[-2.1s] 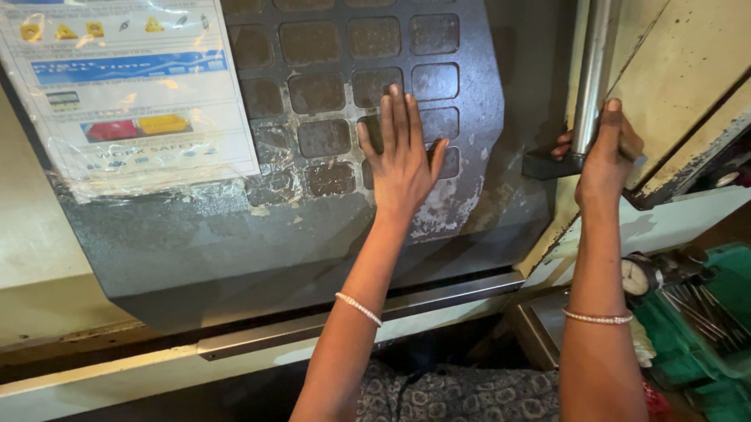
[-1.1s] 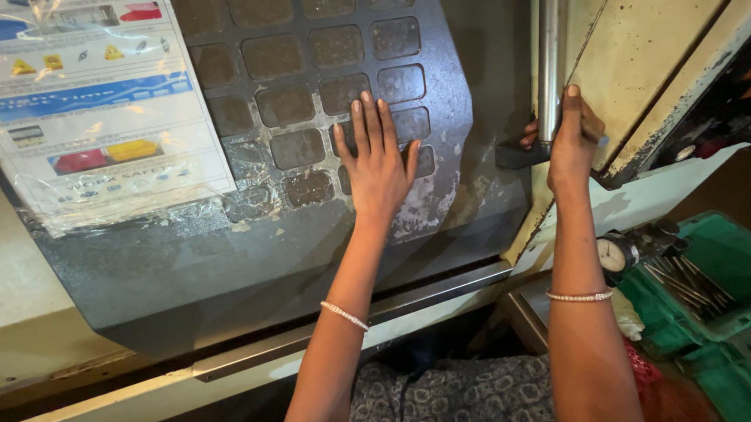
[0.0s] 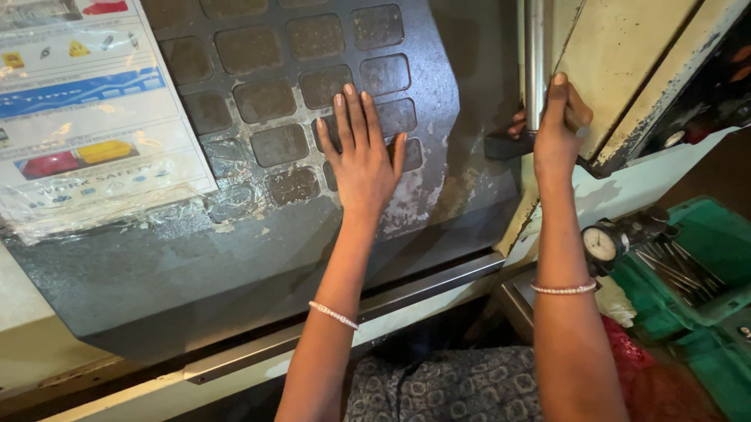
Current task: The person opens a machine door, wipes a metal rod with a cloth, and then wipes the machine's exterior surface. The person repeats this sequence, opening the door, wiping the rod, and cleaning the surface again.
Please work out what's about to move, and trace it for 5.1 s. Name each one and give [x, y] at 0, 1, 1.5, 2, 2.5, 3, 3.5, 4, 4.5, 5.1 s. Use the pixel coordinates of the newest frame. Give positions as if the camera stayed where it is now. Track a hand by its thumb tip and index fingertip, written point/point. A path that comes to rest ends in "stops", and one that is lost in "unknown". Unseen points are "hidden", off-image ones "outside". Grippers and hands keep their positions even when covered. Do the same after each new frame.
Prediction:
left hand: [403, 132]/[361, 95] [404, 132]/[363, 93] [404, 131]/[364, 92] [403, 132]/[365, 92] [404, 132]/[364, 93] [405, 135]/[381, 92] [406, 140]/[383, 97] [410, 147]/[392, 102] [415, 144]/[394, 99] [415, 147]/[400, 109]

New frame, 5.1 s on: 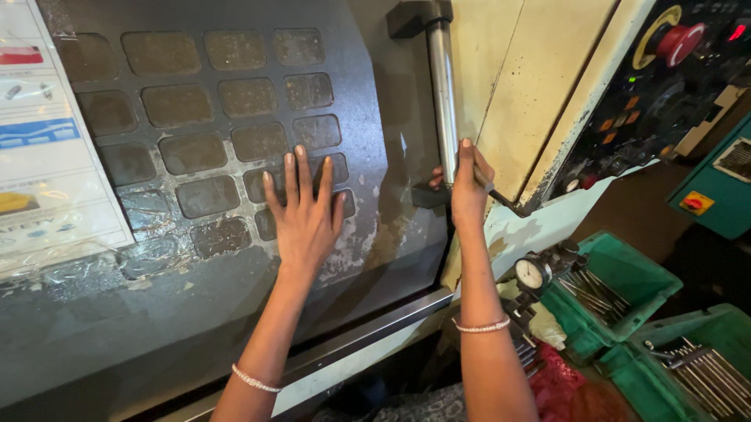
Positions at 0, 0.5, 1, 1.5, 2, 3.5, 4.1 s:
grey sliding machine door with grid window: [208, 196] [208, 196] [208, 196] [183, 201] [111, 224] [109, 259] [112, 261]
dull metal rod: [482, 178] [484, 178] [480, 176] [472, 174] [531, 167] [396, 144] [367, 169]
left hand: [341, 195]/[325, 159] [341, 194]/[327, 160] [336, 192]/[320, 158] [417, 121]/[381, 106] [402, 73]/[341, 38] [368, 90]/[362, 56] [372, 92]/[364, 61]
right hand: [467, 141]/[446, 152] [469, 142]/[447, 156] [467, 142]/[451, 153] [455, 152]/[452, 147] [424, 180]/[424, 180] [380, 145]/[361, 159] [337, 168]/[328, 185]

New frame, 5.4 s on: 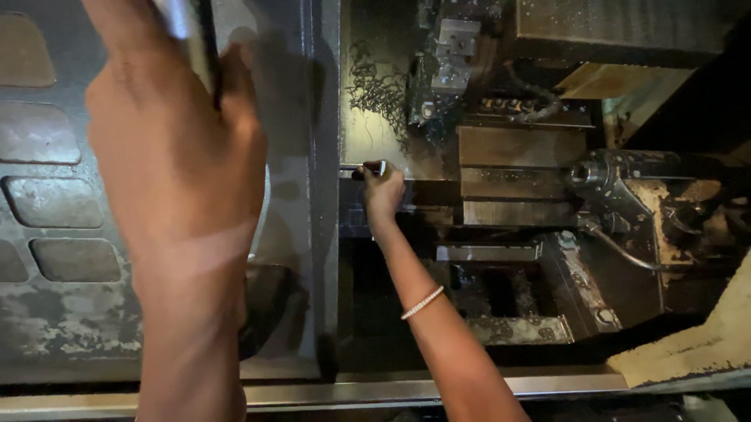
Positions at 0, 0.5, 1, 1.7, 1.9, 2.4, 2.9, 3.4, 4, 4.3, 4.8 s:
grey sliding machine door with grid window: [12, 199] outside outside outside [81, 183] [286, 196] [392, 199] [406, 203] stops
metal rod with shiny machined end: [381, 176] [380, 204] [451, 268] [566, 349] [656, 375] outside outside outside outside outside outside
left hand: [226, 63]/outside [235, 55]/outside [271, 178]/[253, 119] [393, 171]/[371, 129] [482, 175]/[455, 138] [722, 195]/[696, 144] outside outside outside outside outside
right hand: [362, 165]/[366, 164] [356, 161]/[361, 157] [424, 229]/[426, 234] [557, 288]/[531, 288] [646, 309]/[632, 300] outside outside outside outside outside outside

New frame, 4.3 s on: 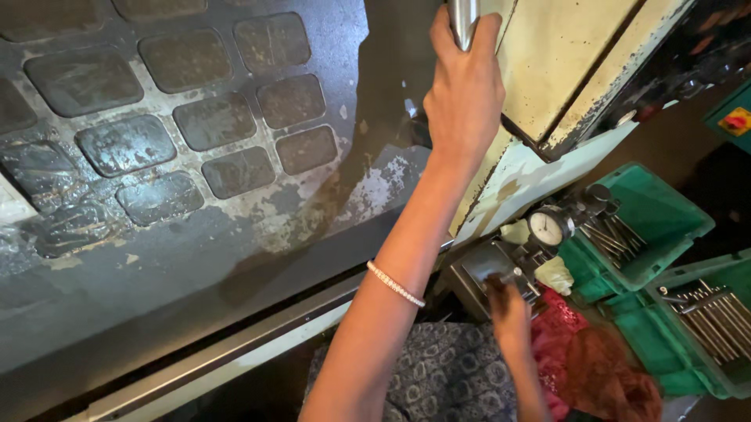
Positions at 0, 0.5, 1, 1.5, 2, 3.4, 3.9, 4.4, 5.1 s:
metal rod with shiny machined end: [507, 285] [512, 268] [519, 258] [520, 257] [521, 257] [520, 256] [549, 274] [540, 275] [481, 314]
left hand: [488, 59]/[494, 22] [487, 60]/[494, 29] [489, 58]/[496, 29] [492, 57]/[497, 27] [491, 57]/[497, 26] [491, 56]/[497, 24] [488, 59]/[494, 30] [497, 103]/[497, 64] [365, 303]/[382, 299]
right hand: [491, 288]/[495, 282] [497, 276]/[497, 271] [501, 267]/[505, 261] [503, 265]/[506, 260] [504, 266]/[506, 263] [502, 262]/[506, 264] [538, 273]/[550, 268] [535, 275]/[543, 270] [454, 305]/[448, 303]

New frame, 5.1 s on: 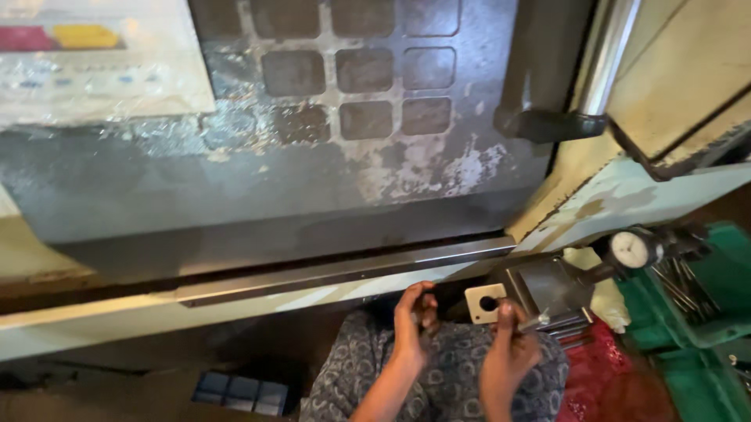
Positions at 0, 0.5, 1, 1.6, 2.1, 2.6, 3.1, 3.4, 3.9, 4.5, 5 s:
metal rod with shiny machined end: [530, 325] [478, 298] [434, 309] [436, 335] [456, 328] [438, 310] [450, 336] [449, 343] [451, 348] [452, 353] [416, 357]
square slotted metal gauge: [485, 302] [435, 306] [420, 312] [419, 334] [426, 327] [413, 313] [428, 337] [427, 344] [427, 343] [437, 347] [396, 299]
left hand: [415, 284]/[431, 286] [416, 289]/[432, 312] [405, 289]/[413, 322] [411, 302]/[420, 332] [411, 296]/[421, 324] [398, 286]/[409, 314] [416, 306]/[425, 334] [420, 312]/[426, 344] [422, 311]/[430, 335] [437, 316]/[437, 341] [380, 284]/[394, 304]
right hand: [505, 309]/[498, 307] [482, 307]/[476, 299] [441, 325]/[444, 302] [445, 353]/[438, 340] [449, 341]/[451, 332] [447, 322]/[442, 325] [448, 351]/[450, 322] [451, 360]/[440, 330] [432, 362]/[432, 355] [435, 363]/[441, 358] [402, 358]/[413, 334]

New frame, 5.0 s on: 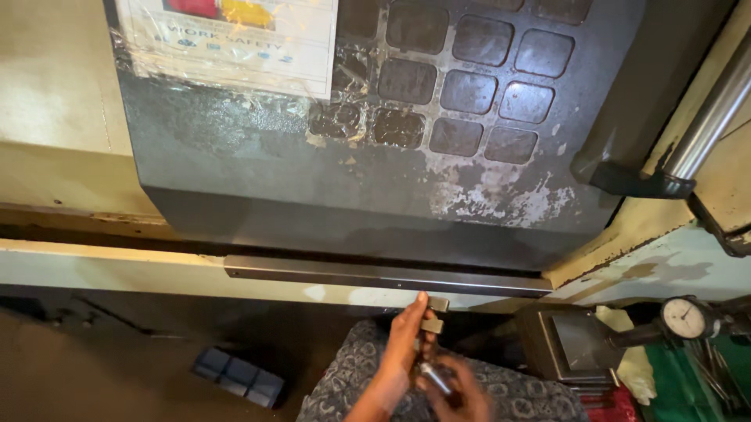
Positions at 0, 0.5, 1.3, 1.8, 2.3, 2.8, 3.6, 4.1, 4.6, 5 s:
metal rod with shiny machined end: [437, 380] [504, 344] [492, 314] [471, 323] [477, 331] [468, 339] [549, 373] [470, 307] [408, 355] [445, 328]
square slotted metal gauge: [433, 315] [431, 295] [435, 367] [428, 369] [427, 374] [424, 380] [417, 361] [422, 353] [396, 332] [431, 345]
square slotted metal gauge: hidden [460, 331] [464, 322] [458, 329] [460, 336] [458, 343] [444, 321] [443, 312] [405, 334] [440, 344]
left hand: [421, 297]/[430, 320] [422, 295]/[436, 296] [445, 301]/[462, 324] [441, 302]/[450, 336] [450, 310]/[456, 341] [448, 316]/[460, 341] [430, 303]/[444, 329] [402, 291]/[439, 312] [388, 292]/[400, 316] [418, 318]/[445, 319]
right hand: [422, 377]/[437, 355] [484, 334]/[485, 328] [512, 318]/[504, 309] [488, 345]/[488, 327] [495, 353]/[495, 339] [486, 369]/[478, 355] [501, 362]/[512, 367] [457, 330]/[469, 299] [421, 373]/[418, 338] [450, 349]/[461, 322]

